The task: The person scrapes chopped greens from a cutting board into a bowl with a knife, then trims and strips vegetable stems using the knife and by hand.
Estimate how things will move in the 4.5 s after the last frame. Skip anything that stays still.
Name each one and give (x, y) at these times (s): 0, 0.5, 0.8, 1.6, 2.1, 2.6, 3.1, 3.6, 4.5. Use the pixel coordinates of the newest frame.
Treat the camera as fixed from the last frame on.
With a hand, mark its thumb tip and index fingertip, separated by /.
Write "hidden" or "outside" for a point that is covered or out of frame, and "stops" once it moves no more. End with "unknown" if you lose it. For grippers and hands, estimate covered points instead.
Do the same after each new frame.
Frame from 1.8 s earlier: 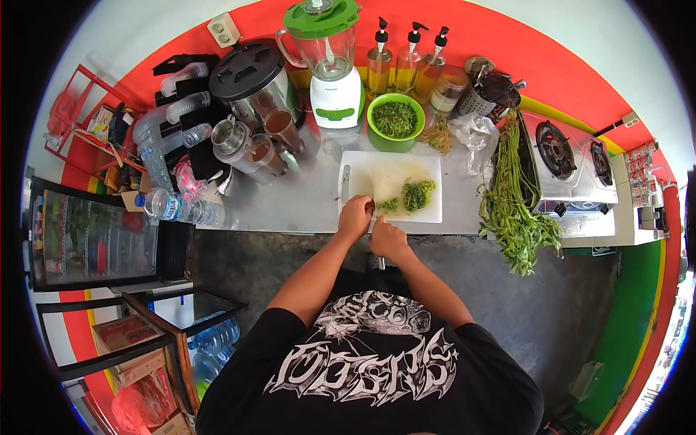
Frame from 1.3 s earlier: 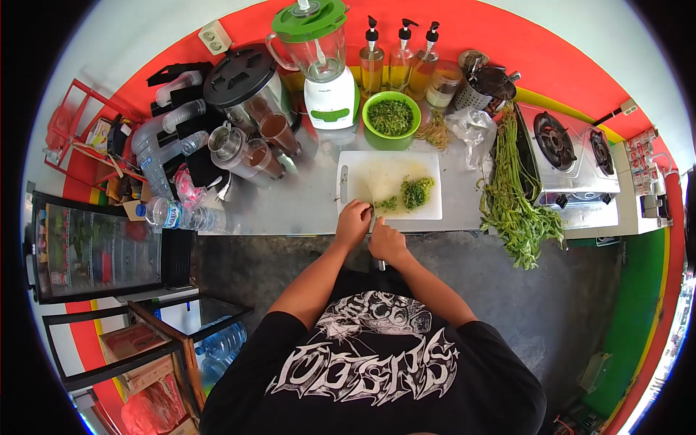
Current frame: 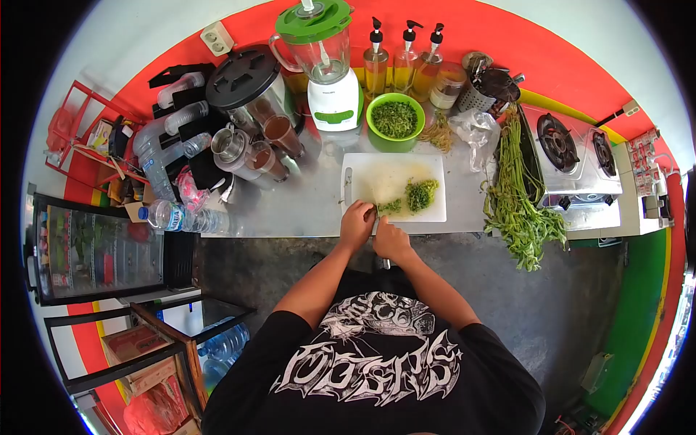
kitchen knife: (377, 209) (376, 203) (374, 208) (387, 190) (393, 209) (410, 188) (444, 191) (443, 183) (441, 182)
left hand: (375, 213)/(375, 210) (372, 211)/(370, 207) (369, 214)/(367, 211) (387, 230)/(403, 212) (381, 212)/(400, 192) (394, 228)/(412, 198) (338, 209)/(334, 197) (346, 186)/(347, 184) (389, 188)/(392, 183)
right hand: (377, 237)/(385, 229) (378, 233)/(385, 225) (378, 234)/(384, 224) (400, 227)/(409, 221) (407, 233)/(418, 228) (414, 223)/(412, 231) (447, 222)/(447, 230) (446, 211)/(445, 216) (446, 211)/(448, 214)

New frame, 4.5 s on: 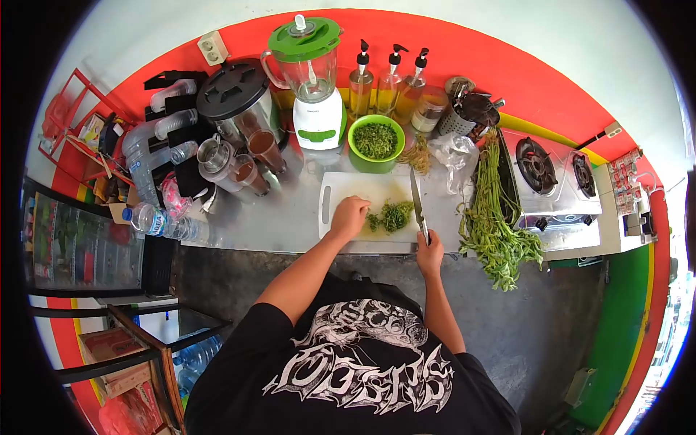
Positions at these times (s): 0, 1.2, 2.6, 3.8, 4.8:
kitchen knife: (418, 203) (418, 211) (404, 134) (414, 152) (425, 173)
white cutting board: (370, 206) (362, 215) (371, 181) (379, 185) (382, 183)
pile of chopped greens: (391, 216) (385, 225) (391, 165) (394, 169) (397, 167)
left hand: (366, 208)/(369, 203) (319, 198)/(330, 214) (344, 199)/(343, 194) (352, 209)/(349, 206) (357, 207)/(356, 205)
right hand: (422, 232)/(424, 235) (416, 237)/(417, 240) (427, 160)/(426, 158) (445, 153)/(441, 148) (461, 169)/(453, 161)

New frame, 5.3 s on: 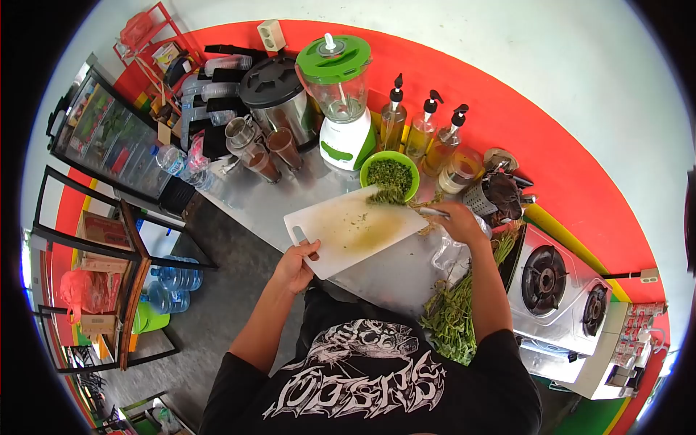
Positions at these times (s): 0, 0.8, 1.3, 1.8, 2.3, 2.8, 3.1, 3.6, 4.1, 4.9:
kitchen knife: (411, 206) (392, 230) (403, 205) (383, 220) (379, 242) (394, 219) (398, 203) (405, 207) (425, 192) (404, 210)
white cutting board: (355, 229) (353, 231) (355, 231) (353, 229) (353, 228) (345, 231) (344, 232) (342, 231) (318, 233) (318, 241)
left hand: (319, 240)/(321, 239) (322, 239)/(328, 235) (325, 237)/(330, 234) (324, 246)/(332, 238) (323, 247)/(327, 242) (311, 250)/(319, 242) (305, 253)/(314, 241) (301, 255)/(312, 239) (279, 265)/(289, 242) (275, 259)/(287, 244)
right hand: (434, 220)/(431, 210) (421, 245)/(417, 231) (423, 223)/(421, 209) (415, 242)/(410, 228) (421, 265)/(413, 249) (424, 241)/(421, 228) (420, 222)/(416, 210) (421, 225)/(419, 212) (433, 223)/(438, 212) (406, 232)/(412, 222)

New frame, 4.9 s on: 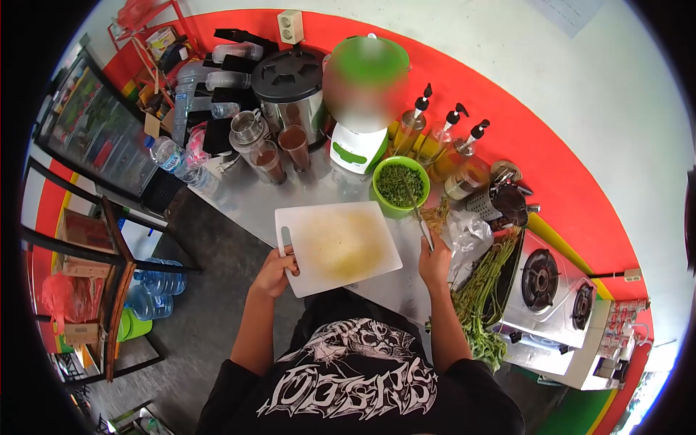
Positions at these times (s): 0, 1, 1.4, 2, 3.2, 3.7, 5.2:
kitchen knife: (419, 215) (400, 266) (409, 267) (442, 295) stops
white cutting board: (338, 247) (364, 253) stops
left hand: (294, 266)/(306, 251) (323, 236)/(327, 233) (328, 241)/(333, 241) (404, 289)/(407, 288) (475, 282)/(475, 284) (483, 287)/(477, 289) (460, 303)/(462, 296)
right hand: (424, 238)/(429, 228) (378, 307)/(395, 298) (387, 303)/(402, 296) (468, 330)/(478, 328) (475, 324)/(504, 313) (478, 317)/(499, 307) (474, 311)/(488, 306)

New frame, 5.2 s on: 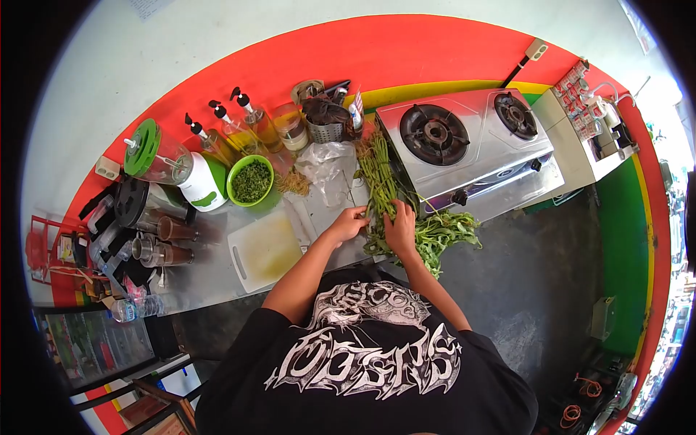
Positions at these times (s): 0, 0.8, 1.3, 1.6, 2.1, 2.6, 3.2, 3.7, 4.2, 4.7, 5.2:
kitchen knife: (298, 228) (298, 228) (298, 228) (298, 228) (298, 228) (298, 228) (291, 234) (303, 229) (284, 229) (238, 243) (227, 246)
long leafy vegetable stem: (368, 207) (333, 180) (272, 202) (259, 218) (212, 254) (221, 271) (237, 270) (173, 271) (223, 259) (231, 263) (239, 265)
left hand: (371, 219)/(372, 211) (311, 162)/(318, 164) (229, 186)/(239, 181) (232, 212)/(244, 208) (213, 263)/(220, 254) (195, 278)/(181, 271) (222, 270)/(220, 264) (163, 266)/(162, 253) (221, 261)/(225, 255) (228, 263)/(233, 259) (234, 270)/(241, 268)
right hand: (387, 215)/(393, 200) (393, 215)/(399, 199) (383, 225)/(391, 206) (359, 230)/(364, 205) (244, 271)/(254, 271) (240, 273)/(238, 259) (291, 276)/(289, 250) (307, 263)/(312, 242) (281, 268)/(287, 251) (251, 280)/(249, 259) (245, 275)/(237, 256)

